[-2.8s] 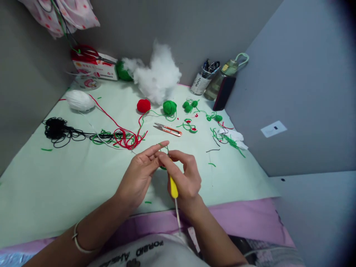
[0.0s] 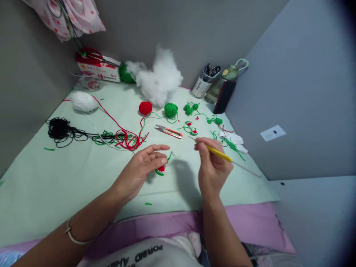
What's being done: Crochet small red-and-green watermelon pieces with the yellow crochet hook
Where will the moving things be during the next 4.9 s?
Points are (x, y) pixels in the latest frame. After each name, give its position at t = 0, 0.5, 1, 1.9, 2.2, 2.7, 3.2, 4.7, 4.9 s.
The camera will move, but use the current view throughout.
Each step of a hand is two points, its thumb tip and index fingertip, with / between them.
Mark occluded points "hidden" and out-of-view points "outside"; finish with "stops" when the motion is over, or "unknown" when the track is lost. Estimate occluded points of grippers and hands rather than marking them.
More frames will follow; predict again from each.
yellow crochet hook: (219, 154) (172, 138) (178, 138) (192, 127) (201, 122) (171, 135) (162, 143) (146, 129) (146, 129)
red-and-green crocheted watermelon piece: (161, 170) hidden hidden (169, 143) (191, 138) (214, 158) stops
green crochet piece with long yarn tail: (107, 138) (107, 138) (107, 138) (107, 138) (107, 138) (75, 123) (74, 128) stops
loose red yarn tangle: (130, 140) (130, 140) (130, 140) (130, 140) (130, 140) (77, 121) (91, 118) stops
left hand: (169, 158)/(169, 148) (160, 138)/(164, 134) (158, 145)/(157, 150) (161, 147)/(163, 148) (147, 158)/(147, 155) (117, 120)/(119, 119) (140, 137)/(143, 138) (146, 145)/(147, 135) (145, 145)/(149, 136)
right hand: (202, 145)/(196, 142) (162, 139)/(163, 146) (165, 140)/(162, 148) (181, 129)/(176, 135) (196, 121)/(192, 128) (172, 139)/(167, 140) (164, 149)/(157, 143) (186, 130)/(181, 129) (169, 125)/(165, 126)

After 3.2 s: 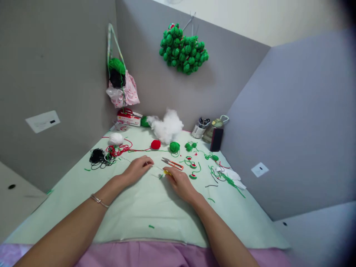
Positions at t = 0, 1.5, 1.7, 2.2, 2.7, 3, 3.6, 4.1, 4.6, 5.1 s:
yellow crochet hook: (166, 172) (155, 160) stops
green crochet piece with long yarn tail: (108, 156) (108, 156) (108, 156) (108, 156) (108, 156) (108, 156) (108, 156) (110, 154) (104, 130) hidden
loose red yarn tangle: (117, 150) (117, 150) (117, 150) (117, 150) (117, 150) (117, 150) (117, 150) (117, 150) (109, 144) (131, 158)
left hand: (150, 165)/(153, 166) (154, 172)/(155, 165) (153, 172)/(157, 165) (152, 173)/(156, 165) (151, 173)/(156, 165) (147, 160)/(150, 156) (116, 144)/(113, 145) (116, 141)/(114, 142) (111, 122)/(105, 124) (128, 140)/(127, 139)
right hand: (168, 175)/(162, 170) (185, 162)/(182, 162) (173, 157)/(169, 158) (138, 101)/(137, 100) unknown

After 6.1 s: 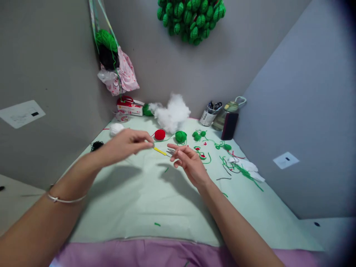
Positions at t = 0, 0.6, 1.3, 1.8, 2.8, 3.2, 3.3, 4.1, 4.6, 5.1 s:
left hand: (159, 152)/(158, 157) (157, 141)/(151, 147) (162, 157)/(161, 163) (164, 153)/(167, 153) (164, 162)/(171, 152) (165, 163)/(172, 152) (165, 163)/(172, 152) (164, 164)/(171, 154) (166, 163)/(172, 153) (166, 163)/(173, 152)
right hand: (177, 152)/(176, 156) (173, 156)/(172, 159) (175, 155)/(175, 159) (177, 153)/(175, 155) (170, 158)/(169, 161) stops

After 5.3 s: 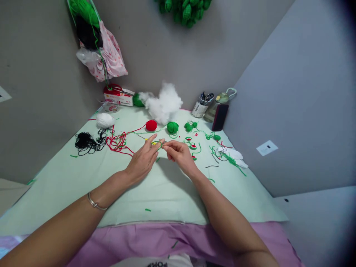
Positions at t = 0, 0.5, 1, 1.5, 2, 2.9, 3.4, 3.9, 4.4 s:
green crochet piece with long yarn tail: hidden hidden (154, 145) (154, 146) (154, 146) (155, 148) (161, 153) (161, 155) (161, 158)
metal sewing needle: (162, 146) (159, 147) (158, 149) (159, 148) (161, 147) (159, 149) (167, 144) (170, 140) (180, 136)
left hand: (156, 152)/(164, 141) (157, 151)/(162, 146) (157, 147)/(155, 148) (155, 148)/(153, 148) (155, 147)/(152, 149) (159, 150)/(159, 144) (163, 156)/(162, 154) (164, 159)/(161, 157) (165, 160)/(160, 162)
right hand: (162, 148)/(161, 151) (161, 149)/(160, 152) (159, 152)/(157, 153) (161, 150)/(159, 152) (162, 150)/(160, 152) (161, 151)/(160, 153) (168, 142)/(169, 144) (176, 137)/(177, 139) (184, 133)/(185, 136)

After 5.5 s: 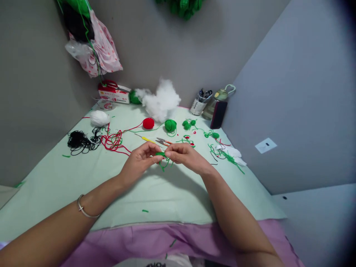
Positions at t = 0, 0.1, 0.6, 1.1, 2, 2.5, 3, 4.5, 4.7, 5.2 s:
green crochet piece with long yarn tail: (160, 154) (160, 154) (160, 154) (160, 155) (160, 156) (153, 156) (154, 150) (155, 150) (156, 153) (158, 155)
metal sewing needle: hidden hidden (168, 149) (166, 153) (165, 155) (165, 156) (166, 158) (167, 152) (163, 155) (162, 156)
left hand: (165, 158)/(160, 154) (163, 155)/(158, 153) (162, 155)/(161, 155) (162, 157)/(163, 156) (163, 157)/(163, 157) (161, 158)/(159, 159) (159, 151)/(156, 151) (159, 151)/(154, 149) (160, 154)/(154, 153) (161, 156)/(157, 155)
right hand: (165, 155)/(167, 162) (163, 156)/(164, 159) (172, 149)/(168, 151) (172, 150)/(168, 152) (166, 155)/(163, 154) (163, 162)/(156, 164) (170, 161)/(169, 166) (167, 155)/(167, 151) (163, 157)/(163, 155) (165, 159)/(159, 157)

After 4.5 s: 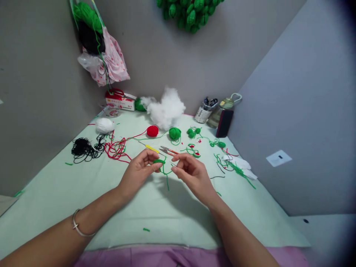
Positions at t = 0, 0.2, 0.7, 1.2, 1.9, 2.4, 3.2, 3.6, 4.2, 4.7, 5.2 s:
green crochet piece with long yarn tail: (159, 162) (161, 165) (162, 167) (163, 168) (162, 167) (166, 169) (161, 166) (161, 167) (165, 170) stops
metal sewing needle: (172, 165) (167, 167) (166, 168) (168, 168) (167, 169) (174, 162) (182, 157) (198, 150) (173, 170) (172, 171) (172, 173)
left hand: (163, 163)/(158, 160) (164, 166)/(158, 164) (166, 168)/(161, 166) (166, 171)/(164, 169) (164, 171)/(162, 165) (166, 170)/(164, 171) (164, 168)/(163, 166) (165, 169)/(164, 166) (166, 172)/(168, 170) (166, 173)/(169, 171) (167, 175)/(169, 174)
right hand: (172, 167)/(173, 164) (168, 169)/(168, 167) (169, 171)/(163, 169) (169, 171)/(166, 169) (168, 171)/(164, 169) (176, 162)/(173, 162) (183, 158)/(182, 157) (198, 150)/(197, 150) (178, 166)/(173, 167) (178, 166)/(173, 168) (174, 170)/(171, 172)

